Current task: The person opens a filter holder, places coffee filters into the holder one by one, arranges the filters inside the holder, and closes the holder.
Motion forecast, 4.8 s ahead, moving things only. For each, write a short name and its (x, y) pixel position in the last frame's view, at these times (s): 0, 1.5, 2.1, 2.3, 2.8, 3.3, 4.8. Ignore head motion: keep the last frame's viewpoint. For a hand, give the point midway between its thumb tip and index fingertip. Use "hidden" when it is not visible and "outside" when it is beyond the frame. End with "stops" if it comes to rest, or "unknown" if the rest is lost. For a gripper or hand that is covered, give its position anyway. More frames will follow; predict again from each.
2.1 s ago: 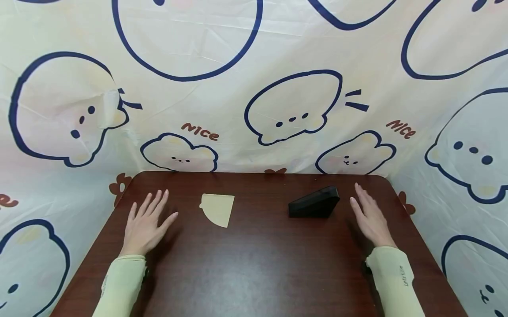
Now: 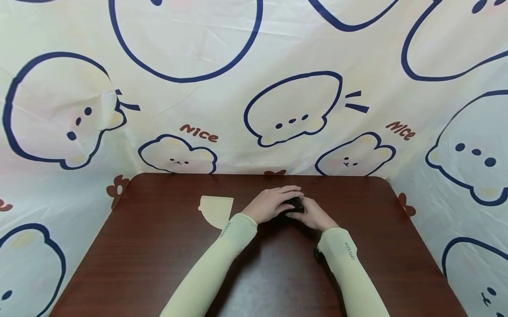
black filter holder with translucent lid: (291, 207) (279, 208) stops
left hand: (293, 201) (258, 189) (231, 202) (231, 202) (231, 201) (231, 201) (205, 201)

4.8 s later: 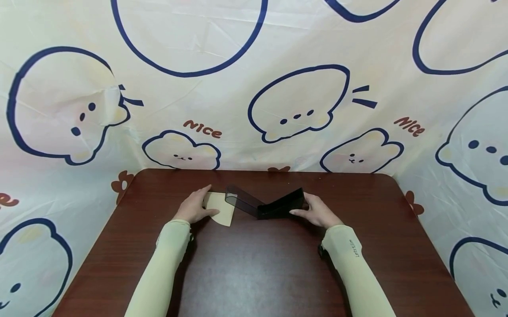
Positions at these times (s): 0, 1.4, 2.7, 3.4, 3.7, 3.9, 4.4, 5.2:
brown paper coffee filter: (220, 207) (221, 207) (222, 208) (224, 198) (223, 196) (220, 199) (217, 189) (213, 183)
left hand: (209, 198) (211, 200) (215, 204) (216, 191) (215, 191) (213, 191) (208, 187) (200, 181)

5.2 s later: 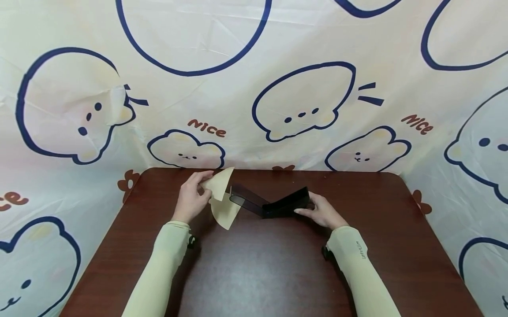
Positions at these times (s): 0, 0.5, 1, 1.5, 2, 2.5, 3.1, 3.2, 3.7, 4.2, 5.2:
brown paper coffee filter: (219, 183) (214, 176) (211, 169) (216, 164) (221, 165) (226, 164) (252, 158) (256, 158) (272, 168) (275, 175) (285, 186)
left hand: (205, 180) (200, 174) (195, 170) (199, 166) (202, 163) (207, 160) (232, 157) (236, 157) (252, 166) (258, 172) (271, 180)

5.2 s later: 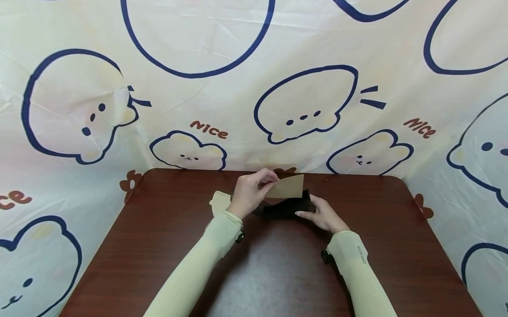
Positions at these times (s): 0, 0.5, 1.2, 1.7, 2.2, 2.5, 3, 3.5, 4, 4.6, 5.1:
brown paper coffee filter: (287, 188) (288, 190) (291, 194) (292, 196) (293, 198) (293, 199) (294, 199) (294, 198) (290, 200) stops
left hand: (273, 182) (276, 184) (278, 190) (280, 193) (281, 195) (281, 196) (281, 196) (282, 196) (283, 194) (278, 186) (254, 170)

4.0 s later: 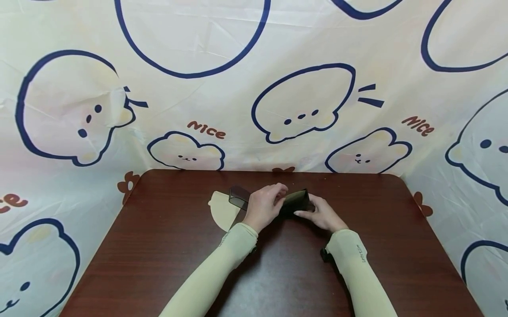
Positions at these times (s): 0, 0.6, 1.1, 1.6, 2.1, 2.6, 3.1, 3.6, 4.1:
left hand: (281, 194) (277, 185) (252, 170) (225, 165) (213, 174) (216, 193) (220, 201) (220, 204) (220, 206)

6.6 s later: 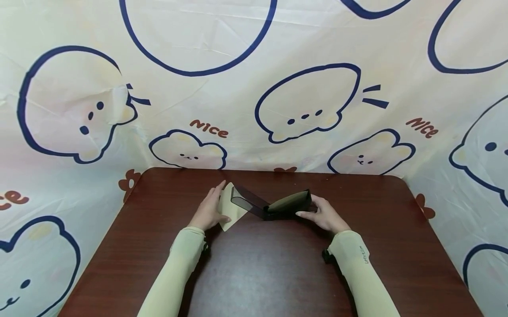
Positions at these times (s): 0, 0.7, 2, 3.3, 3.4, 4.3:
brown paper coffee filter: (231, 207) (227, 199) (221, 188) (218, 167) (219, 168) (218, 159)
left hand: (222, 200) (217, 198) (207, 192) (201, 175) (203, 174) (201, 163)

